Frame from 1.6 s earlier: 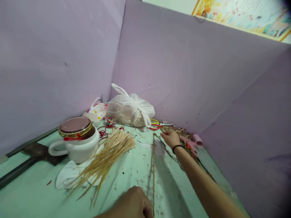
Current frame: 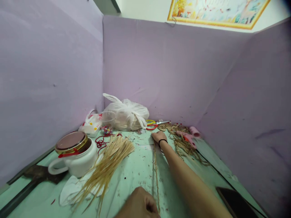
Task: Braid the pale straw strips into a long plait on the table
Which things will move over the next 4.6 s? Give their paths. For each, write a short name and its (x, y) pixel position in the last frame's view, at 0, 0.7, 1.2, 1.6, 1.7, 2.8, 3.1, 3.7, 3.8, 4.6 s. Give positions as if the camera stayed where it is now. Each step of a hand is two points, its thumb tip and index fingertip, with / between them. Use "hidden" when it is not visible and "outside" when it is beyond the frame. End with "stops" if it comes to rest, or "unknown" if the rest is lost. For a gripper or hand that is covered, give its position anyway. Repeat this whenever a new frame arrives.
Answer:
braided straw plait: (156, 170) (157, 166) (159, 166) (150, 143) (152, 141) (157, 134) (157, 134) (162, 136) (160, 136) (156, 138)
left hand: outside (156, 213)/outside (155, 208)/(154, 212) (147, 147)/(145, 150) (145, 140)/(143, 143) (157, 140)/(157, 140) (158, 142)/(159, 141) (157, 139)/(157, 142) (156, 138)/(156, 142) (153, 136)/(154, 140)
right hand: (154, 134)/(154, 137) (153, 131)/(154, 133) (161, 130)/(160, 131) (156, 147)/(155, 151) (160, 148)/(162, 153) (158, 133)/(158, 134) (158, 133)/(158, 134) (165, 131)/(164, 133) (165, 131)/(164, 130) (156, 137)/(159, 137)

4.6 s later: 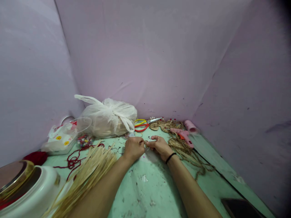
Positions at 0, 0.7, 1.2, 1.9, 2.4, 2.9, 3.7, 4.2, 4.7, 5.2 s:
braided straw plait: (145, 144) (145, 140) (146, 138) (146, 144) (146, 144) (147, 142) (141, 135) stops
left hand: (142, 142)/(144, 146) (143, 141)/(144, 145) (141, 137)/(141, 142) (144, 148)/(145, 150) (143, 145)/(145, 148) (146, 145)/(147, 147) (140, 138)/(141, 139) stops
right hand: (145, 143)/(149, 142) (147, 141)/(148, 142) (148, 142)/(148, 144) (148, 142)/(150, 145) (149, 143)/(150, 144) (149, 143)/(148, 141) (143, 135)/(142, 135) (144, 135)/(143, 135) (143, 137)/(141, 136) (142, 135)/(142, 137)

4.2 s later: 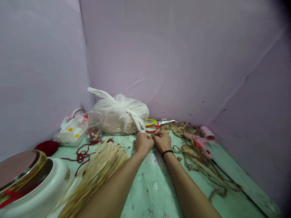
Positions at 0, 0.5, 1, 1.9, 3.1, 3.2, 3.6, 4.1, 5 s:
braided straw plait: (151, 136) (152, 138) (151, 136) (159, 146) (168, 190) (169, 190) (170, 198) (162, 144) (154, 140)
right hand: (155, 136)/(153, 137) (154, 138)/(151, 137) (153, 136)/(152, 138) (174, 144)/(169, 143) outside outside unknown

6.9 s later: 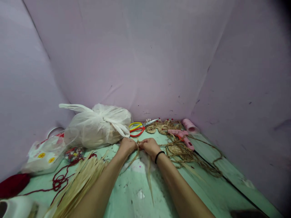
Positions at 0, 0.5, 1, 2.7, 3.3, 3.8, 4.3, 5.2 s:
single pale straw strip: hidden hidden hidden hidden hidden (89, 170) (77, 169) (127, 164)
left hand: (137, 146)/(138, 147) (138, 147)/(135, 147) (138, 148)/(134, 146) (121, 148)/(121, 150) (96, 169)/(96, 168) (101, 154)/(98, 158) (85, 143)/(86, 142) (136, 146)/(137, 146)

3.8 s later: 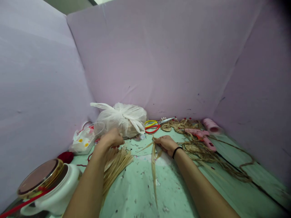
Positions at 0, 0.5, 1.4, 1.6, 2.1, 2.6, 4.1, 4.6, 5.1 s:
single pale straw strip: (114, 155) (106, 152) (143, 156) (143, 155) (143, 156) (146, 159) (167, 165) (165, 165) (162, 169)
left hand: (122, 144)/(120, 146) (111, 132)/(111, 132) (151, 141)/(152, 141) (151, 141)/(152, 142) (152, 144)/(153, 144) (154, 143)/(154, 145) (154, 144)/(154, 143) (153, 143)/(151, 142) (157, 143)/(153, 144)
right hand: (155, 142)/(159, 143) (155, 143)/(159, 143) (155, 142)/(159, 142) (155, 142)/(159, 142) (156, 143)/(158, 143) (157, 144)/(155, 143) (158, 142)/(158, 145) (154, 146)/(155, 149) (156, 146)/(158, 147)

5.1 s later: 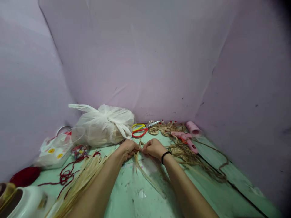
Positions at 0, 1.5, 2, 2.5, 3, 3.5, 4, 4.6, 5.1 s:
braided straw plait: (141, 147) (141, 147) (142, 147) (141, 146) (141, 146) (142, 145) (146, 151) (140, 148) (140, 147)
single pale straw strip: (148, 177) (153, 174) (159, 174) (154, 176) (124, 179) (128, 180) (129, 179) (129, 177) (129, 181)

